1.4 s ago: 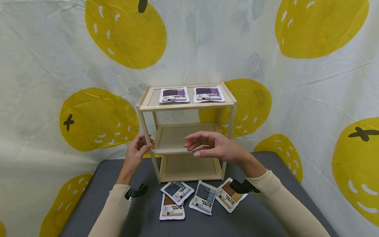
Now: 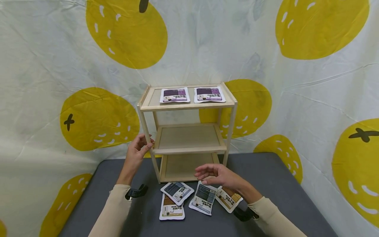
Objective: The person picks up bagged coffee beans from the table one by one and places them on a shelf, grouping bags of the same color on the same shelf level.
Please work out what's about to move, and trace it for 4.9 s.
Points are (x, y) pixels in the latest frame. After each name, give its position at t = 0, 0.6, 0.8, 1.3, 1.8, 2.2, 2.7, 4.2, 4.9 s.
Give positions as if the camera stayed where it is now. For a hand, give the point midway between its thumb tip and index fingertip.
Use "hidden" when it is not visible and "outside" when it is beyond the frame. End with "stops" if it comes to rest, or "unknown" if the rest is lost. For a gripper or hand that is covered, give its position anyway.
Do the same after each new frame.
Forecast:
blue-gray and white coffee bag: (203, 198) (203, 198) (203, 198) (203, 198) (203, 198) (203, 199) (201, 201) (201, 199) (203, 187)
right hand: (203, 178) (207, 181) (208, 183) (211, 186) (213, 189) (210, 190) (209, 194) (207, 197) (209, 183)

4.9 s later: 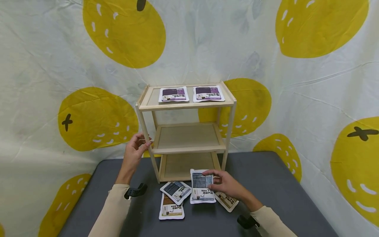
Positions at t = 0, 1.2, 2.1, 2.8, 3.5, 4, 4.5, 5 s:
blue-gray and white coffee bag: (203, 186) (199, 163) (198, 142) (196, 136) (200, 132) stops
right hand: (209, 182) (207, 157) (206, 137) (203, 130) (208, 125) (211, 126) (208, 127) (205, 139)

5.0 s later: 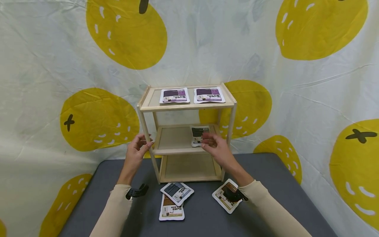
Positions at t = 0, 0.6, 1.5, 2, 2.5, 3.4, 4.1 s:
right hand: (205, 140) (199, 155) (193, 175) (190, 182) (188, 184) (189, 191) (188, 195)

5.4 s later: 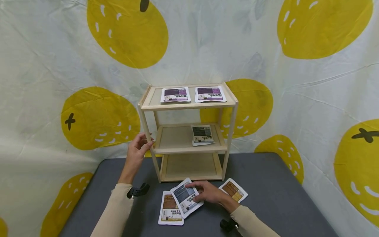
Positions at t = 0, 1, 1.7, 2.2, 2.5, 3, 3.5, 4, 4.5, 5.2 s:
blue-gray and white coffee bag: (187, 197) (187, 194) (184, 187) (183, 177) (183, 171) (182, 164) (180, 155) (179, 148) (178, 141) (176, 137)
right hand: (193, 196) (193, 193) (191, 186) (191, 176) (192, 169) (192, 159) (192, 150) (191, 144) (189, 137) (187, 133)

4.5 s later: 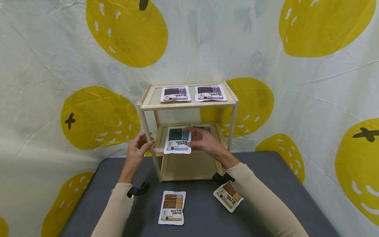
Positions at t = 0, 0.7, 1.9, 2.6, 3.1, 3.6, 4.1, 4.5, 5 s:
right hand: (189, 137) (187, 132) (189, 132) (193, 132) (196, 140) (194, 155) (194, 165) (194, 172) (192, 179)

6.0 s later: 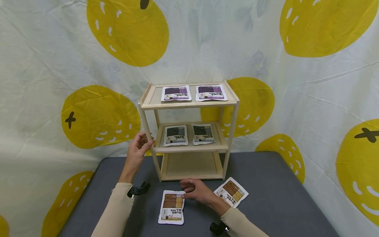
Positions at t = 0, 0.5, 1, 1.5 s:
right hand: (184, 191) (184, 193) (177, 202) (177, 204)

